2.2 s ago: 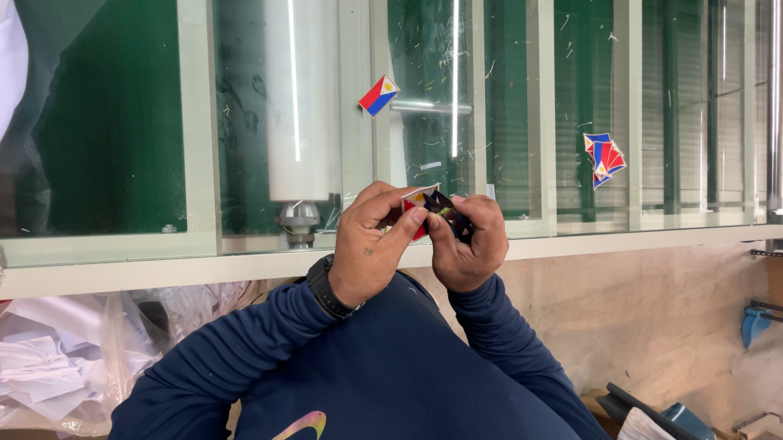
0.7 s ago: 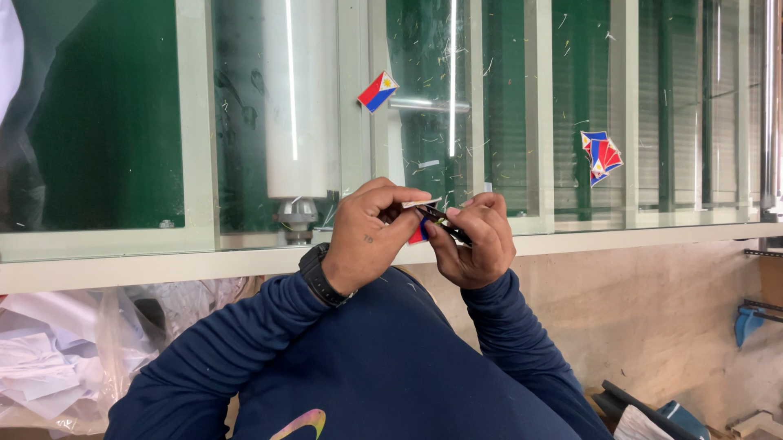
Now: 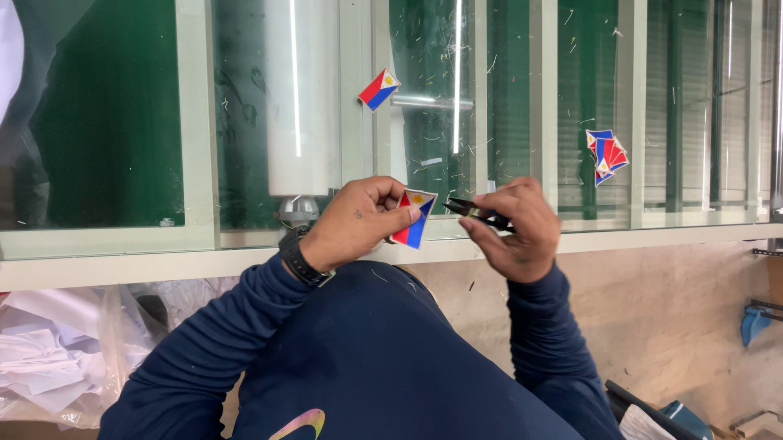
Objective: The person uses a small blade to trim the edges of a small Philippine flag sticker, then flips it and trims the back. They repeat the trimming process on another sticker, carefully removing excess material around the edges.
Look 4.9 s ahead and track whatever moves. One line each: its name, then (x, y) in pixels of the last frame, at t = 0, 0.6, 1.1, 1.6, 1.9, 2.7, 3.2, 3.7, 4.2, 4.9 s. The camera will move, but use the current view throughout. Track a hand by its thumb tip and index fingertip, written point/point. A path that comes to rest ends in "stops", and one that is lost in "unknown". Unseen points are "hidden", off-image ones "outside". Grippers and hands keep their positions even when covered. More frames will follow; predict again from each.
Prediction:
Philippine flag patch: (414, 218) (414, 239) (418, 234) (419, 228) (422, 229) (420, 232) (417, 228) (416, 213) (416, 218) (420, 226)
small black thread snips: (478, 214) (458, 212) (447, 212) (449, 209) (459, 210) (468, 217) (447, 215) (495, 203) (470, 212) (465, 215)
left hand: (417, 210)/(417, 208) (425, 227)/(419, 233) (426, 225)/(410, 231) (425, 221)/(413, 224) (430, 220)/(422, 227) (426, 225)/(423, 226) (420, 224)/(415, 222) (414, 206)/(411, 210) (414, 208)/(416, 204) (421, 215)/(425, 206)
right hand: (461, 216)/(480, 201) (455, 223)/(462, 200) (447, 220)/(447, 197) (444, 214)/(455, 200) (450, 216)/(457, 193) (465, 228)/(473, 198) (439, 216)/(435, 200) (467, 200)/(463, 193) (451, 220)/(470, 194) (452, 217)/(468, 205)

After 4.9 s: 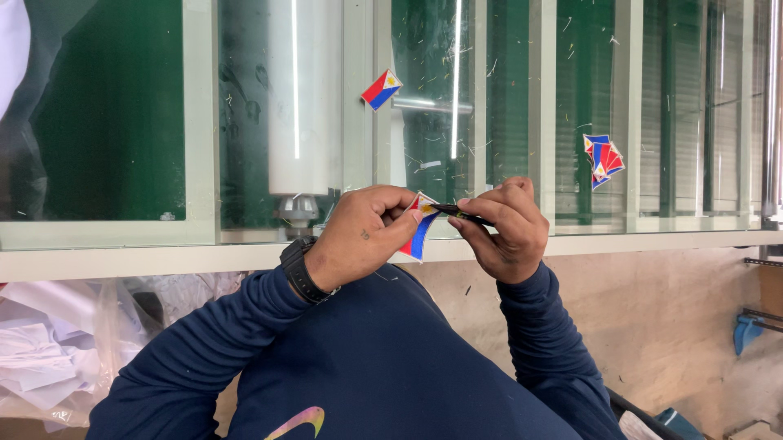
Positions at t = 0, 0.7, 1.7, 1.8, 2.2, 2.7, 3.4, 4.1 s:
small black thread snips: (462, 214) (461, 213) (479, 203) (477, 211) (456, 219) (458, 220) (453, 219) (464, 224)
left hand: (419, 213)/(423, 205) (425, 224)/(422, 215) (421, 229)/(424, 221) (420, 230)/(424, 221) (416, 229)/(420, 219) (419, 229)/(419, 215) (421, 230)/(425, 222) (413, 200)/(414, 216)
right hand: (449, 216)/(465, 204) (449, 226)/(462, 199) (458, 214)/(474, 195) (459, 219)/(477, 195) (449, 228)/(465, 207) (447, 226)/(465, 208) (445, 224)/(459, 208) (452, 232)/(471, 210)

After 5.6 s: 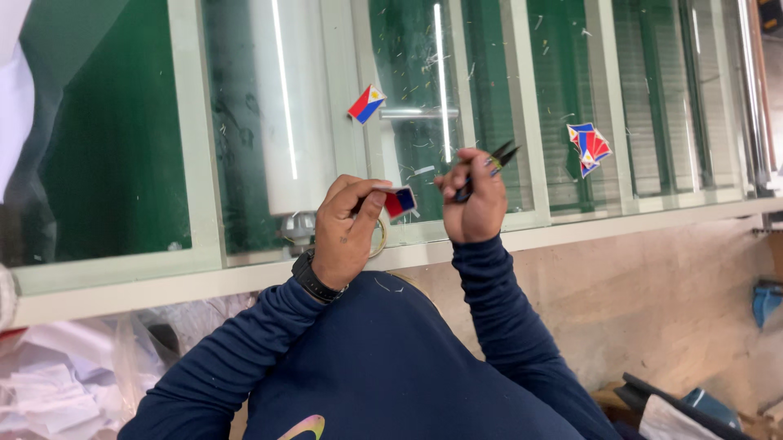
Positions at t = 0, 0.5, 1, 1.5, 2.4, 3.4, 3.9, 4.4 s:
Philippine flag patch: (398, 202) (414, 236) (419, 205) (439, 212) (455, 223) (461, 230) stops
small black thread snips: (488, 167) (453, 236) (469, 199) (490, 200) (503, 194) (502, 201) stops
left hand: (380, 196)/(388, 188) (374, 233)/(391, 212) (403, 212)/(399, 210) (432, 194)/(426, 187) (453, 213)/(448, 170) (461, 218)/(466, 169) (462, 221)/(468, 172) (464, 222)/(471, 174)
right hand: (485, 148)/(461, 147) (416, 242)/(422, 226) (439, 205)/(443, 204) (478, 204)/(495, 186) (489, 204)/(511, 175) (489, 208)/(507, 180) (490, 210)/(506, 182) (495, 212)/(510, 185)

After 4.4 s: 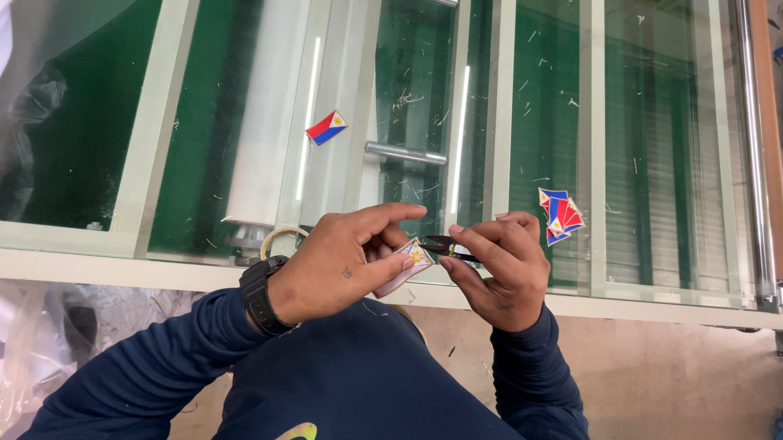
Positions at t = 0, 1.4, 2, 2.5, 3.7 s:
left hand: (401, 259)/(420, 211) (416, 266)/(428, 217) (410, 266)/(426, 213) (414, 262)/(426, 210) (394, 267)/(411, 221)
right hand: (441, 256)/(455, 229) (444, 258)/(455, 244) (445, 272)/(451, 240) (447, 274)/(449, 247) (436, 277)/(439, 247)

